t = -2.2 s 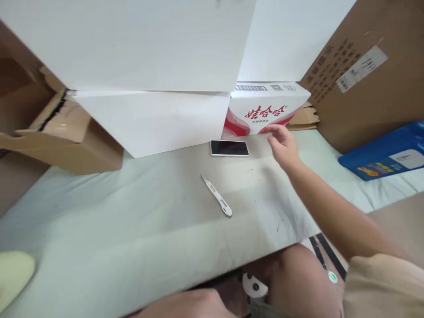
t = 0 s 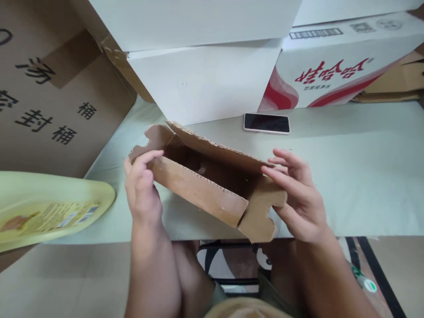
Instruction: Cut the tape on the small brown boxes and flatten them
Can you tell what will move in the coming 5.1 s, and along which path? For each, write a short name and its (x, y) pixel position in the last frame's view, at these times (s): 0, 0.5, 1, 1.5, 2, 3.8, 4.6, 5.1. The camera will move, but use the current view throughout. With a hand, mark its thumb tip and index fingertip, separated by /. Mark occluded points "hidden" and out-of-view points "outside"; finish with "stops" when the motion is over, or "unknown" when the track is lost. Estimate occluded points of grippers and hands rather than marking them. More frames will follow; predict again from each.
small brown cardboard box: (205, 181) (205, 182) (210, 179) (210, 180) (210, 179) (215, 159) (234, 176) (216, 199)
left hand: (145, 171)/(160, 153) (169, 175)/(146, 157) (176, 170)/(180, 158) (175, 171)/(168, 154) (176, 171)/(169, 154) (148, 162)/(162, 161) (206, 178)/(212, 194) (173, 168)/(171, 151)
right hand: (269, 196)/(259, 173) (252, 187)/(251, 166) (256, 192)/(251, 164) (248, 201)/(244, 174) (249, 193)/(242, 178) (259, 193)/(265, 147) (260, 194)/(253, 155) (240, 206)/(226, 181)

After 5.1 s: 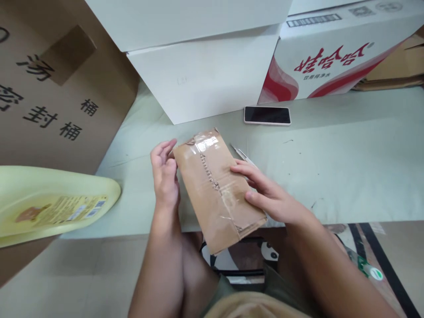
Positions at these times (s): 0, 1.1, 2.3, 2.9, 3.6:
small brown cardboard box: (219, 190) (221, 190) (234, 194) stops
white utility knife: (241, 155) (249, 161) (243, 183) (233, 184) (243, 186)
left hand: (176, 159)/(173, 144) (192, 163)/(187, 151) (208, 169)/(204, 157) (207, 169)/(204, 158) (207, 168)/(198, 152)
right hand: (242, 192)/(227, 170) (253, 167)/(252, 171) (251, 191)/(239, 179) (248, 191)/(235, 185) (255, 189)/(241, 184)

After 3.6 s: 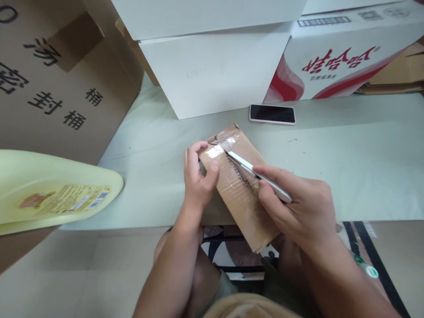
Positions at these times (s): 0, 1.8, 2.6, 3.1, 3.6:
small brown cardboard box: (242, 187) (229, 161) (229, 146) (235, 159) (227, 165)
left hand: (216, 161)/(206, 145) (185, 146)/(184, 139) (174, 144)/(184, 139) (198, 149)/(192, 148) unknown
right hand: (267, 180)/(252, 176) (258, 185)/(251, 155) (262, 163)/(268, 153) (290, 151)/(285, 154) (290, 150)/(283, 153)

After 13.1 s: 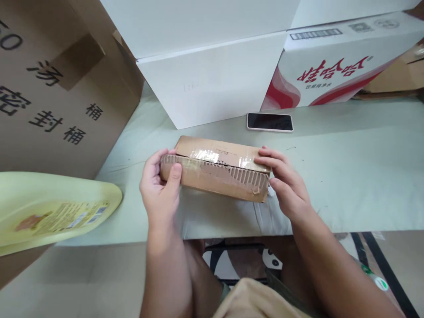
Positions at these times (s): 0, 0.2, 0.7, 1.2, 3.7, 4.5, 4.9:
small brown cardboard box: (217, 168) (219, 168) (220, 169) (222, 175) (225, 170) (220, 196) (223, 198)
left hand: (179, 162)/(168, 150) (182, 162)/(181, 151) (181, 164)/(184, 155) (177, 165)/(182, 159) unknown
right hand: (268, 176)/(253, 164) (260, 179)/(252, 164) (253, 183)/(248, 164) (268, 186)/(259, 155) (260, 185)/(251, 181) (246, 211)/(249, 215) (258, 178)/(255, 183)

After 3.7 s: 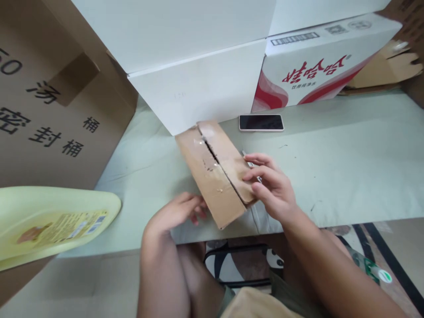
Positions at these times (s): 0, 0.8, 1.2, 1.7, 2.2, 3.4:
small brown cardboard box: (216, 172) (212, 198) (217, 199) (220, 203) stops
white utility knife: (252, 167) (252, 167) (252, 167) (254, 158) (225, 206) (212, 203)
right hand: (248, 184)/(241, 181) (236, 210)/(241, 214) (248, 177)/(246, 182) (259, 172)/(260, 167) (235, 238)/(217, 211) (238, 224)/(208, 209)

